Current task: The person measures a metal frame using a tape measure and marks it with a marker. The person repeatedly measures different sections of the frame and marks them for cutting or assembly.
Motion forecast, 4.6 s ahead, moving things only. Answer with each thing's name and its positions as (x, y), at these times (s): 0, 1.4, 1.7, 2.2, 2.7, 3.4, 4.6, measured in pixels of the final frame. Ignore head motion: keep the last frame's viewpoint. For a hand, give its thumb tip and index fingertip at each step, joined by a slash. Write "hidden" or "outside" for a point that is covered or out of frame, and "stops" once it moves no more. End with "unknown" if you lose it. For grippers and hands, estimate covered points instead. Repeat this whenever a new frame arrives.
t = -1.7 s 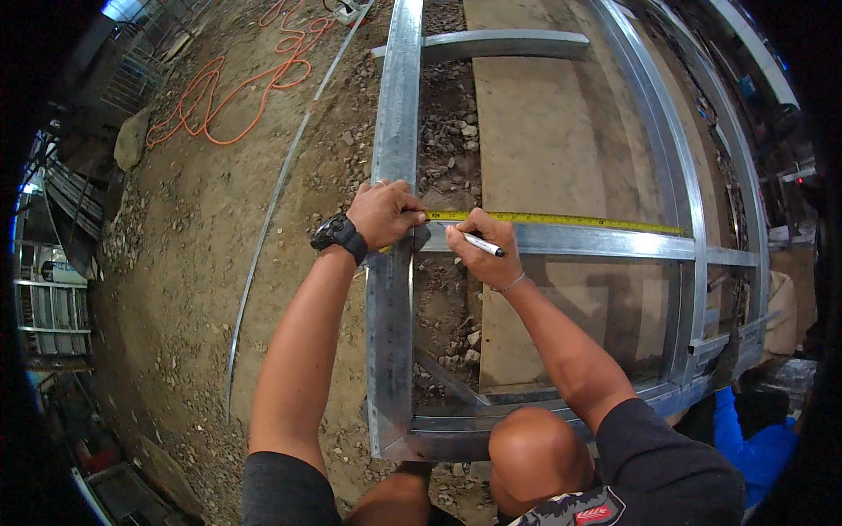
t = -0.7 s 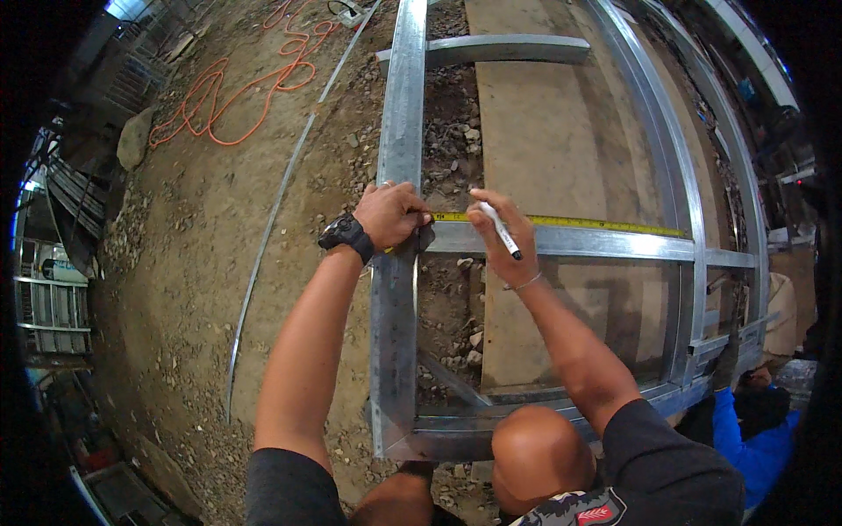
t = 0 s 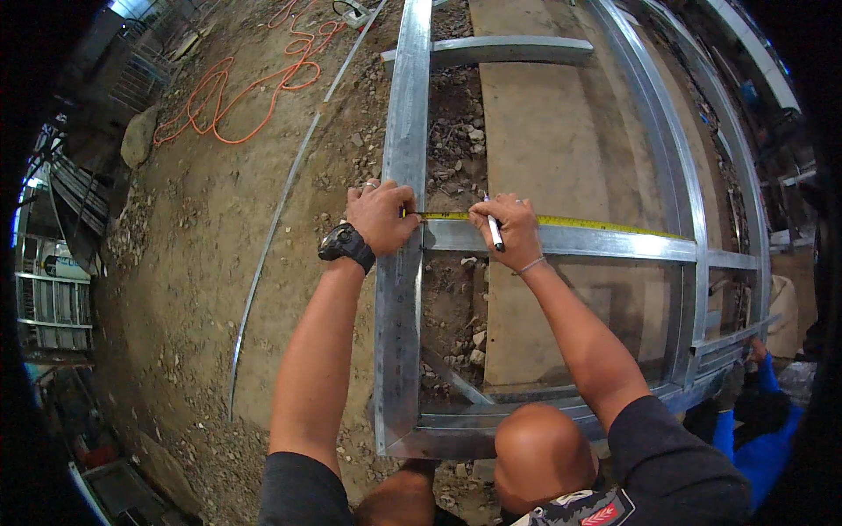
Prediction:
white marker with black end: (493, 229) (490, 230) (486, 227) (486, 227) (488, 224) (534, 238) (560, 275)
left hand: (414, 224)/(407, 214) (415, 222)/(403, 215) (413, 219)/(400, 214) (413, 220)/(402, 214) (413, 218)/(400, 212) (413, 217)/(409, 209) (395, 214)/(393, 208)
right hand: (475, 217)/(476, 216) (476, 217)/(476, 215) (473, 216)/(471, 214) (477, 217)/(472, 216) (471, 213)/(472, 210) (509, 214)/(519, 189) (555, 271)/(577, 234)

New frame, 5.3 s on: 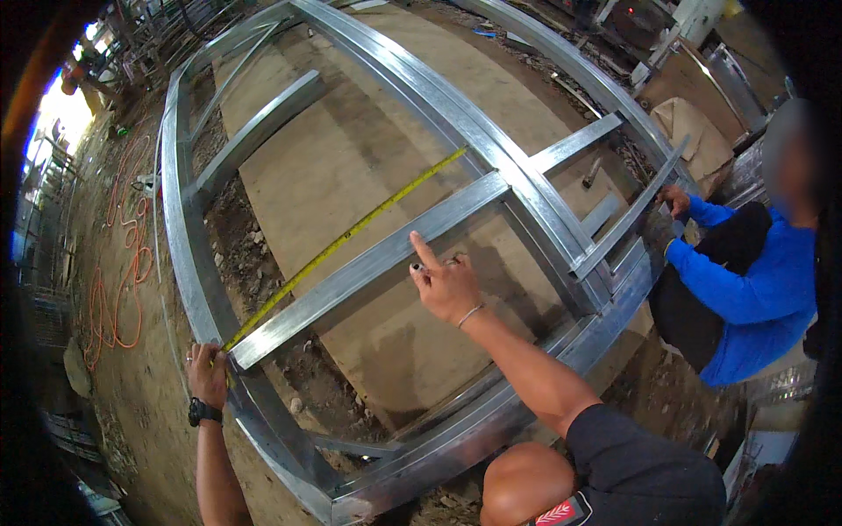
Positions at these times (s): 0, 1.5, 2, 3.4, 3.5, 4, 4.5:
white marker with black end: (417, 268) (460, 251) (290, 380) (274, 323) stops
left hand: (220, 357)/(216, 353) (228, 353)/(221, 350) (233, 349)/(229, 346) (236, 352)/(229, 350) stops
right hand: (415, 270)/(415, 232) (431, 240)/(431, 215) (273, 380)/(254, 372) (263, 320)/(258, 316) stops

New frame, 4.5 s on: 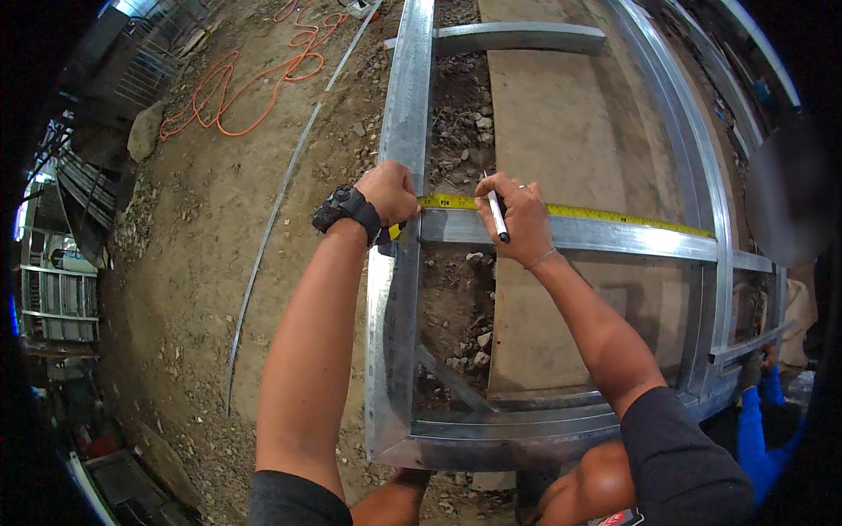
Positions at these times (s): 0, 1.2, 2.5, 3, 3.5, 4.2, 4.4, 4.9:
yellow tape measure: (426, 201) (425, 202) (425, 203) (425, 203) (424, 202) (427, 211) (423, 212) (425, 239)
white marker with black end: (497, 213) (497, 214) (497, 214) (496, 214) (496, 213) (491, 215) (482, 212) (471, 217)
left hand: (411, 210)/(402, 201) (412, 211)/(402, 202) (412, 211)/(401, 203) (411, 211)/(401, 203) (412, 211)/(402, 202) (408, 217)/(403, 205) (405, 219)/(397, 207) (418, 247)/(397, 239)
right hand: (481, 200)/(482, 194) (482, 201)/(483, 195) (481, 203)/(483, 195) (480, 202)/(482, 195) (480, 201)/(483, 196) (480, 204)/(480, 190) (471, 204)/(473, 192) (458, 211)/(465, 194)

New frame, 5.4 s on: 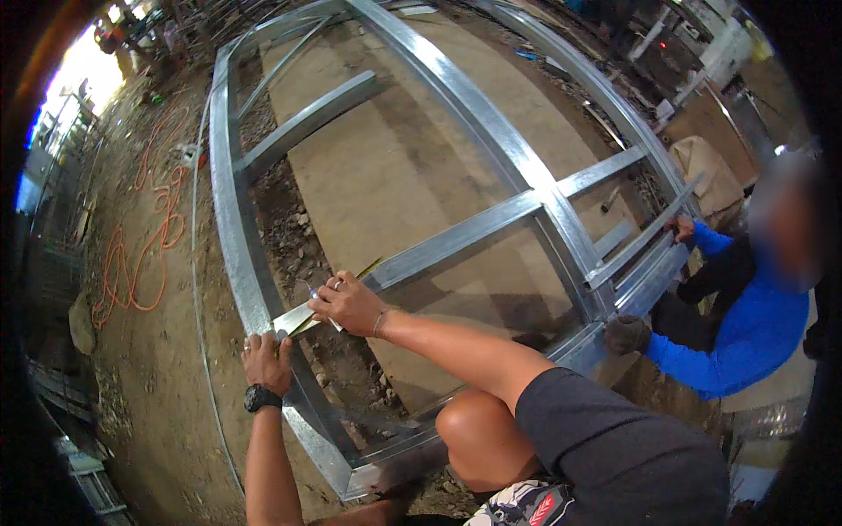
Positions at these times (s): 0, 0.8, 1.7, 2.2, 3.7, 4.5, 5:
yellow tape measure: (292, 333) (275, 339) (278, 341) (281, 353) (290, 344) (289, 345) (295, 356)
white marker with black end: (324, 306) (469, 223) (478, 185) (479, 193) (298, 266) (346, 253) (455, 202)
left hand: (287, 341)/(274, 344) (270, 358)/(264, 360) (272, 363)/(268, 364) (281, 361)/(278, 364) (289, 359)/(280, 359) (287, 362)/(280, 361) (290, 370)/(284, 358)
right hand: (319, 315)/(315, 303) (446, 223)/(456, 201) (471, 225)/(466, 185) (465, 232)/(461, 183) (293, 315)/(289, 265) (344, 294)/(335, 249) (418, 220)/(449, 177)

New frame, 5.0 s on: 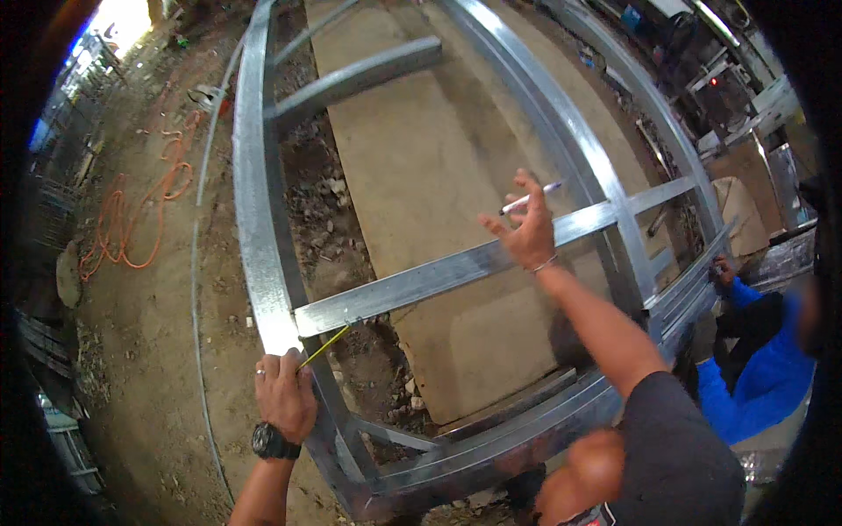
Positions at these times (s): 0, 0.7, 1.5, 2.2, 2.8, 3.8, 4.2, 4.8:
yellow tape measure: (311, 358) (319, 354) outside hidden hidden (148, 21) (161, 9) outside
white marker with black end: (526, 200) (480, 215) outside (91, 72) outside outside (276, 20) (235, 38)
long thin metal strip: (197, 217) (197, 217) (197, 217) (197, 217) (197, 217) (279, 117) (281, 130) (250, 139)
left hand: (303, 374)/(297, 360) (311, 375)/(303, 365) outside unknown
right hand: (482, 214)/(521, 171) (430, 240)/(483, 180) outside (53, 132)/(114, 60) outside (259, 2)/outside (267, 22)/(274, 18) (228, 40)/(238, 37)

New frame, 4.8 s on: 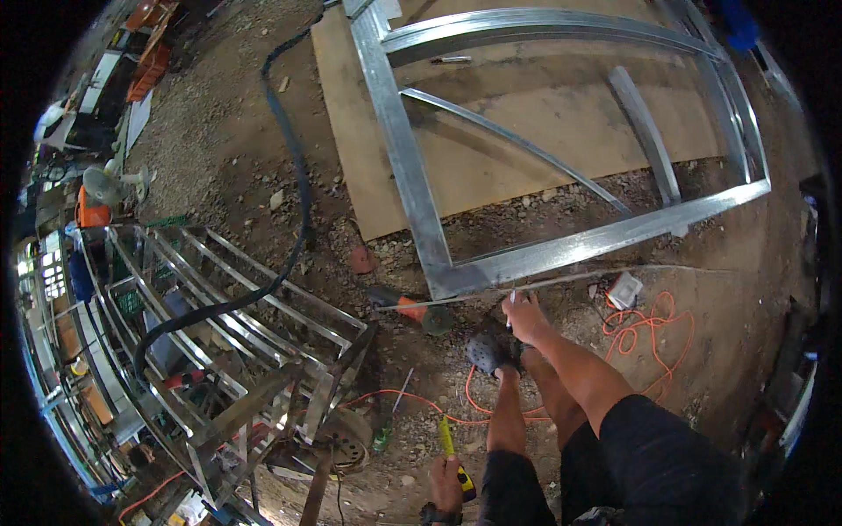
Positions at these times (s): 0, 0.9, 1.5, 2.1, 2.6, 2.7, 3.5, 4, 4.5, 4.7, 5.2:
yellow tape measure: (462, 479) (213, 404) (151, 49) hidden hidden hidden (300, 27) (408, 161) stops
white marker with black end: (510, 309) (661, 323) (419, 455) hidden hidden hidden (226, 231) (449, 195) (455, 241) (458, 242) (440, 281)
left hand: (451, 458)/(456, 467) (203, 373)/(210, 383) (175, 31)/(171, 40) (175, 33)/(171, 46) outside/(168, 9) outside/(167, 3) (330, 31)/(325, 34) (433, 182)/(432, 177) (421, 168)/(424, 161) (424, 175)/(428, 170) (429, 182)/(429, 177)
right hand: (515, 320)/(507, 306) (643, 335)/(661, 323) (400, 400)/(420, 428) (156, 272)/(165, 283) (112, 194)/(116, 200) (107, 188)/(110, 195) (239, 208)/(254, 219) (424, 189)/(441, 183) (442, 229)/(453, 230) (445, 231)/(456, 232) (451, 269)/(464, 277)

